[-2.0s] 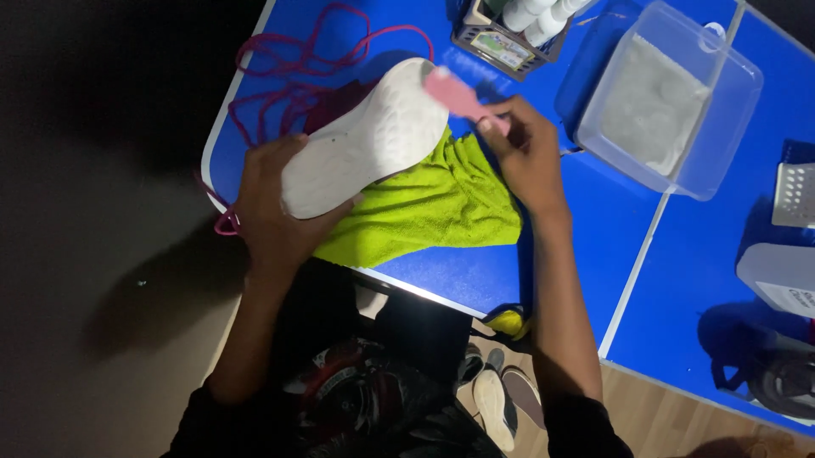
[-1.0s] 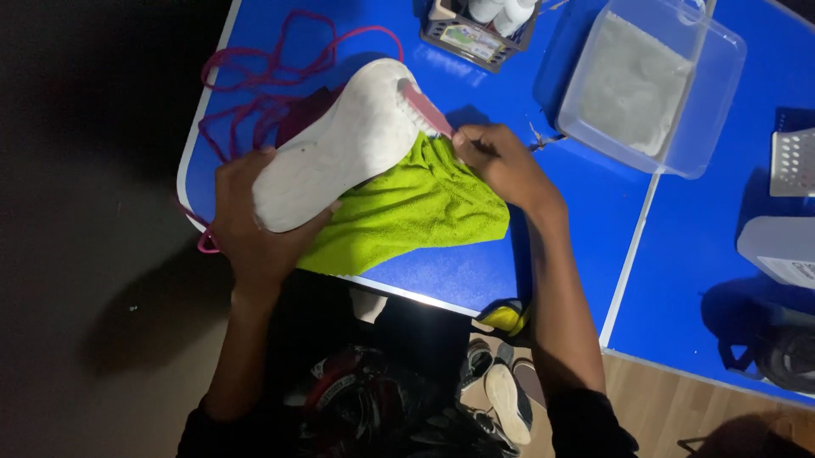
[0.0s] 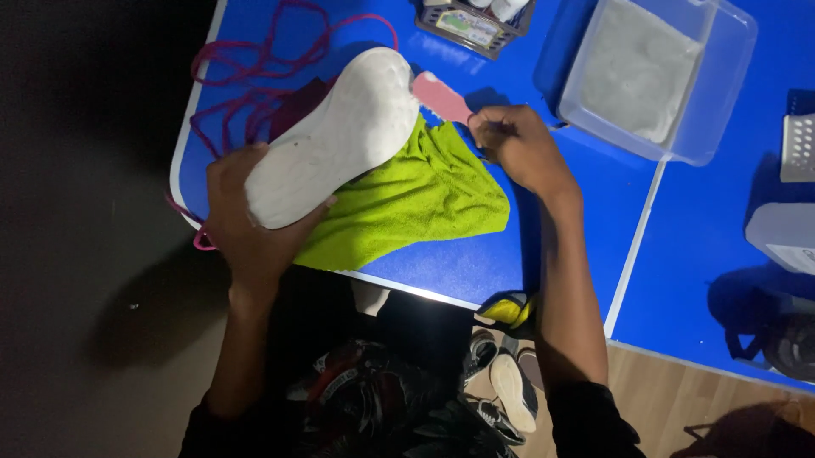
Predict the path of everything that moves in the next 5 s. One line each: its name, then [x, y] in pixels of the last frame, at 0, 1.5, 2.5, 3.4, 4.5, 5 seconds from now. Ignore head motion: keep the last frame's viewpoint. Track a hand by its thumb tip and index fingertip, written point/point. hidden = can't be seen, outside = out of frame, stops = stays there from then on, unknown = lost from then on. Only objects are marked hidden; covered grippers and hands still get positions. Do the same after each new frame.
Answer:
pink scrub brush: [456, 107] [495, 125] [503, 143] stops
yellow and gray microfiber cloth: [508, 309] [508, 309] [508, 309] [471, 326] [379, 291] [405, 334]
left hand: [330, 193]/[261, 148] [333, 195]/[260, 148] [329, 197]/[260, 150] [321, 272]/[258, 232] [311, 249]/[321, 249] [398, 255]/[401, 251]
right hand: [479, 133]/[470, 149] [519, 134]/[504, 143] [540, 349]/[523, 280] [519, 306]/[521, 299] [483, 278]/[440, 260] [440, 351]/[461, 363]

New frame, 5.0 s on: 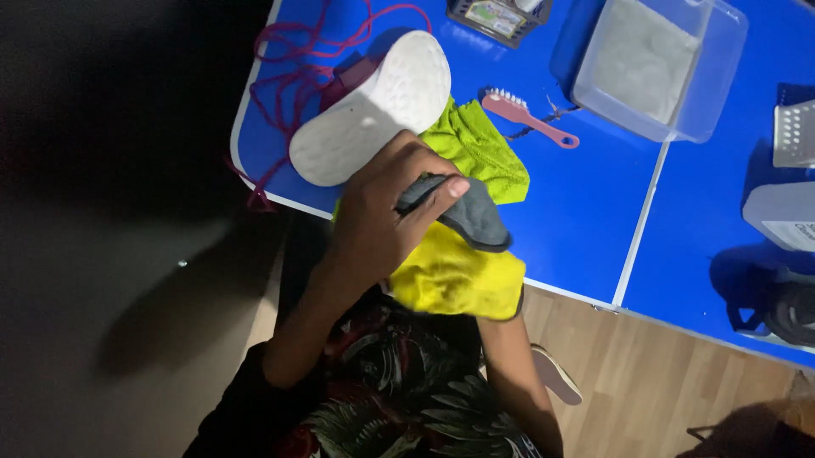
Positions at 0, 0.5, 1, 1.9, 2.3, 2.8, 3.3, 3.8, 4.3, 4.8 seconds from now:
magenta sneaker with white sole: [371, 111] [371, 111] [406, 126] [462, 146] [488, 184] [481, 213] [417, 189] [346, 130] [322, 116] [432, 175]
yellow and gray microfiber cloth: [458, 258] [555, 243] [442, 256] [464, 258] [469, 301] [506, 295] [463, 213] [396, 233] [406, 292] [679, 172]
left hand: [462, 180]/[463, 179] [309, 78]/[327, 90] [417, 134]/[384, 118] [444, 220]/[436, 190] [463, 274]/[448, 216] [461, 310]/[440, 250] [419, 310]/[404, 252] [330, 219]/[319, 276] [280, 205]/[285, 245] [370, 222]/[351, 253]
right hand: [482, 285]/[499, 297] [446, 229]/[450, 234] [456, 221]/[454, 223] [460, 210]/[451, 203] [505, 195]/[483, 171] [566, 186]/[537, 144] [511, 254]/[516, 236] [444, 308]/[362, 289] [431, 353]/[412, 343] [802, 154]/[715, 132]

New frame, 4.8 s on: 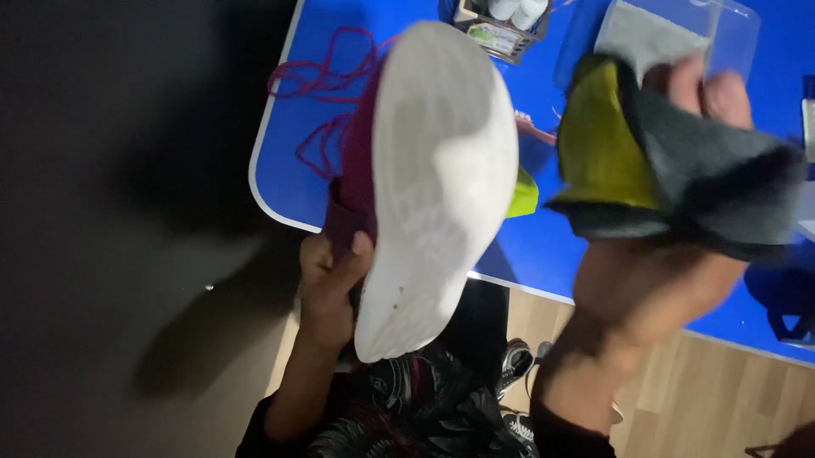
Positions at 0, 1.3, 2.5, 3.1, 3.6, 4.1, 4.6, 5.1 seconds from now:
magenta sneaker with white sole: [427, 191] [386, 166] [387, 157] [408, 153] [412, 160] [411, 149] [411, 154] [398, 153]
pink scrub brush: [537, 131] [537, 131] [666, 34] [682, 15] [691, 34] [712, 27] [720, 11] [663, 26]
yellow and gray microfiber cloth: [669, 172] [547, 208] stops
left hand: [367, 240]/[352, 271] [377, 179]/[360, 153] [404, 250]/[336, 191] [422, 202]/[369, 165] [429, 209]/[382, 172] [422, 205]/[378, 159] [433, 212]/[375, 167] [420, 196]/[356, 157]
right hand: [768, 148]/[689, 130] [567, 145]/[569, 107] [711, 50]/[701, 34] outside outside outside outside [730, 3]/outside

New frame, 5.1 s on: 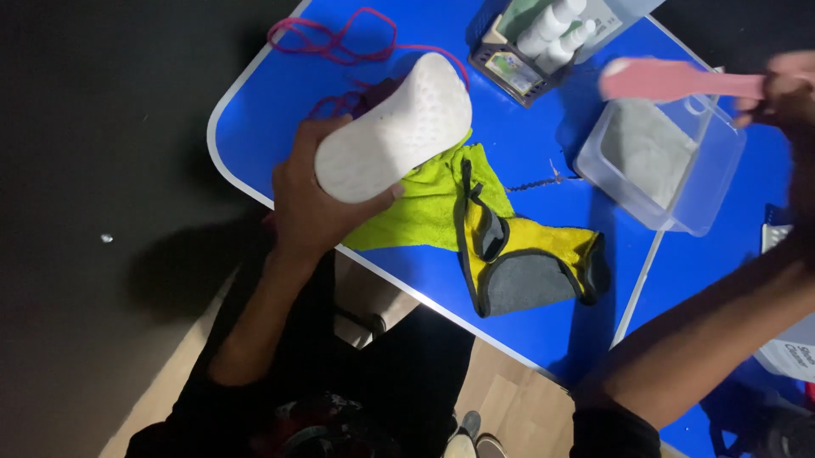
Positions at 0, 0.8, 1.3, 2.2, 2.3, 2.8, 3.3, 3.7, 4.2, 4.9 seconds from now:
pink scrub brush: [694, 83] [457, 133] [448, 130] [412, 155] [410, 161] [447, 142] [460, 129] [467, 130] [434, 137] [416, 136]
left hand: [401, 188]/[343, 118] [407, 209]/[363, 133] [408, 207]/[361, 130] [409, 203]/[357, 130] [408, 204]/[358, 129] [408, 200]/[358, 128] [409, 199]/[357, 127] [408, 198]/[359, 129] [411, 201]/[359, 127] [413, 200]/[356, 121]
right hand: [750, 89]/[750, 58] [472, 128]/[468, 130] [469, 129]/[459, 118] [430, 152]/[411, 135] [437, 153]/[415, 135] [470, 135]/[449, 122] [475, 131]/[462, 119] [496, 129]/[476, 116] [473, 146]/[462, 148] [470, 162]/[462, 183]

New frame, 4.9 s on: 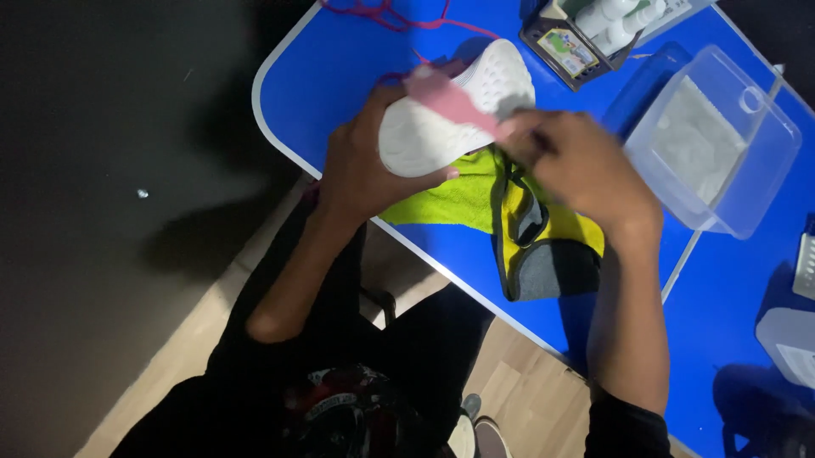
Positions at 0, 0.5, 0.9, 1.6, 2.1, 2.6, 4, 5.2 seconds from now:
pink scrub brush: [466, 109] [481, 151] [491, 124] [498, 135] [476, 127] [478, 123] [470, 122] [439, 156]
right hand: [522, 140]/[509, 162] [540, 166]/[507, 160] [541, 160]/[512, 144] [529, 154]/[530, 177] [532, 161]/[509, 172] [504, 127]/[534, 164] [482, 138]/[488, 158] [462, 156]/[469, 175]

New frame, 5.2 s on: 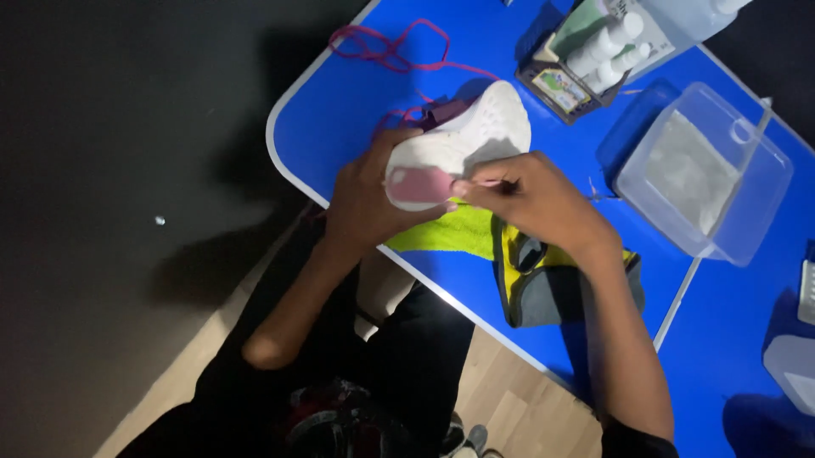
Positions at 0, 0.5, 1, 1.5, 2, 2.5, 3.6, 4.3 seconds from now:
magenta sneaker with white sole: [456, 144] [452, 146] [449, 147] [443, 146] [439, 140] [422, 119] [430, 118] [431, 121]
pink scrub brush: [443, 186] [484, 184] [473, 178] [493, 138] [461, 157] [468, 143] [467, 128] [477, 126]
left hand: [452, 200]/[417, 129] [448, 202]/[418, 132] [453, 212]/[411, 137] [448, 211]/[410, 136] [439, 208]/[406, 134] [437, 194]/[396, 129] stops
right hand: [465, 186]/[472, 203] [487, 193]/[491, 186] [491, 191]/[471, 155] [494, 159]/[495, 128] [466, 178]/[472, 147] [478, 149]/[475, 124] [467, 145]/[471, 120] [477, 143]/[480, 117]

